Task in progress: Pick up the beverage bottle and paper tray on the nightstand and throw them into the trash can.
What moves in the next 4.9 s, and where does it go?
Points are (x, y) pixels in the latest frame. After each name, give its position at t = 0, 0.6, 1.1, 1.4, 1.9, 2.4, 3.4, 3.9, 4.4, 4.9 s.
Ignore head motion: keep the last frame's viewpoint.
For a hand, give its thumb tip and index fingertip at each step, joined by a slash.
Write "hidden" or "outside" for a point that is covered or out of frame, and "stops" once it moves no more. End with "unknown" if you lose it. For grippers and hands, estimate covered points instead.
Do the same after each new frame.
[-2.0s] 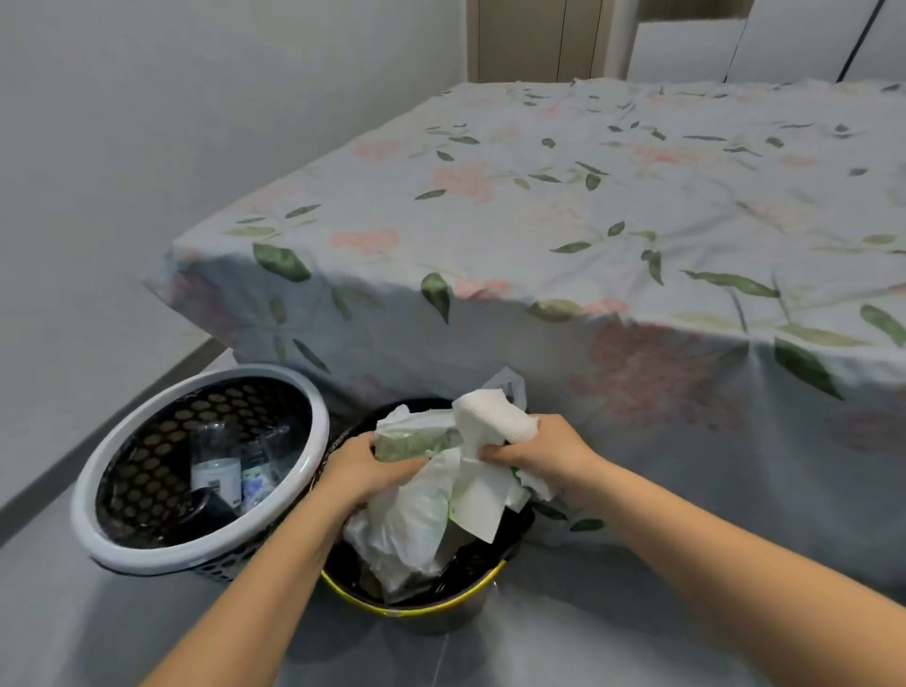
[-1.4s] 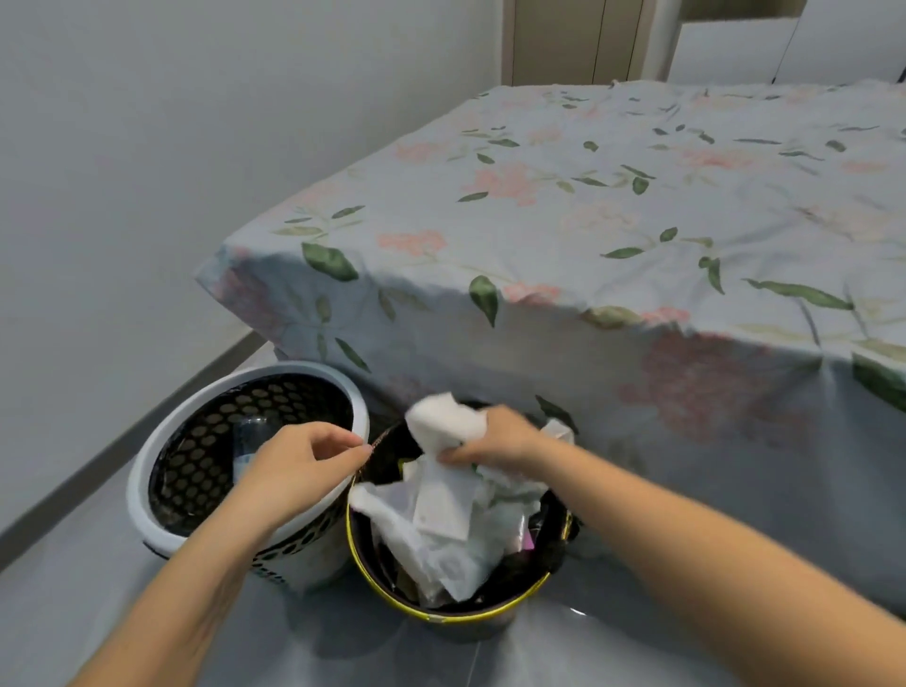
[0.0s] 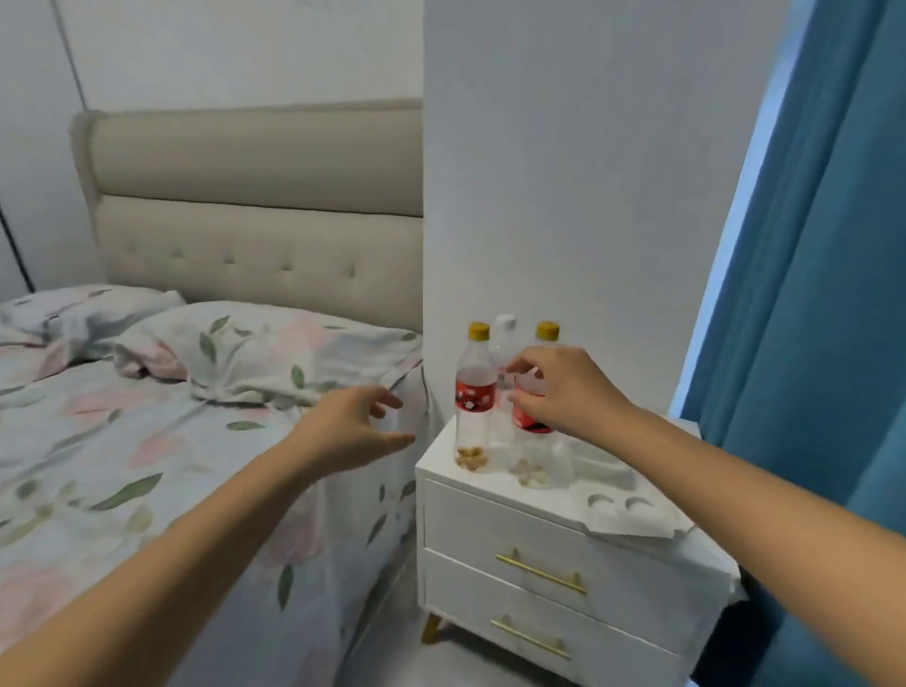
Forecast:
small red-label bottle with yellow cap: (476, 398) (474, 390) (362, 415) outside hidden hidden hidden hidden hidden hidden
wide red-label bottle with yellow cap: (535, 411) (538, 394) (439, 426) (118, 636) hidden hidden hidden hidden hidden hidden
yellow-capped bottle with red barcode label: hidden hidden (510, 393) (510, 393) (510, 393) (510, 393) (510, 393) (510, 393) (510, 393) (551, 357)
left hand: (418, 436)/(403, 404) (497, 347)/(489, 332) (370, 357)/(353, 343) outside unknown
right hand: (512, 395)/(506, 374) (531, 345)/(542, 337) (415, 358)/(436, 350) (52, 534)/(128, 492) unknown

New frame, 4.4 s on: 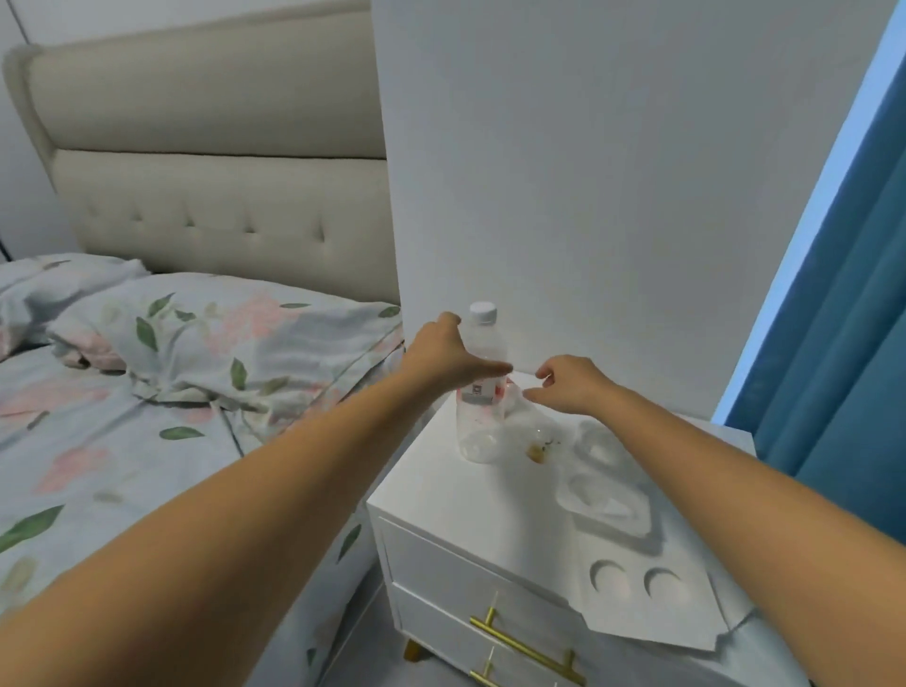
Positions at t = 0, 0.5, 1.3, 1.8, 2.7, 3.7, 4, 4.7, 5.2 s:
white plastic clamshell container: (603, 482) (603, 482) (603, 482) (603, 482) (603, 482) (603, 482) (603, 482) (603, 482) (625, 480)
left hand: (509, 366)/(466, 332) (506, 414)/(475, 386) unknown
right hand: (522, 391)/(539, 376) (498, 414)/(525, 415) unknown

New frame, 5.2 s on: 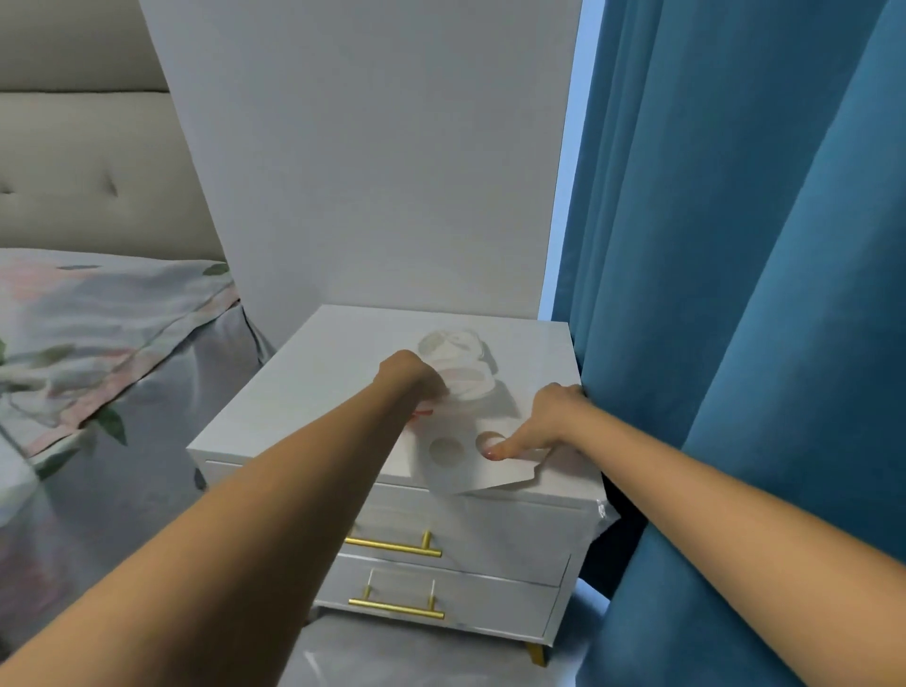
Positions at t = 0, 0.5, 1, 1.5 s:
white plastic clamshell container: (457, 365) (347, 387) outside hidden
white paper tray with two holes: (474, 450) (446, 451) (7, 646) hidden
left hand: (447, 395)/(428, 398) (327, 412)/(311, 397) outside unknown
right hand: (481, 451)/(542, 422) (456, 454)/(491, 421) (3, 660)/(78, 559) unknown

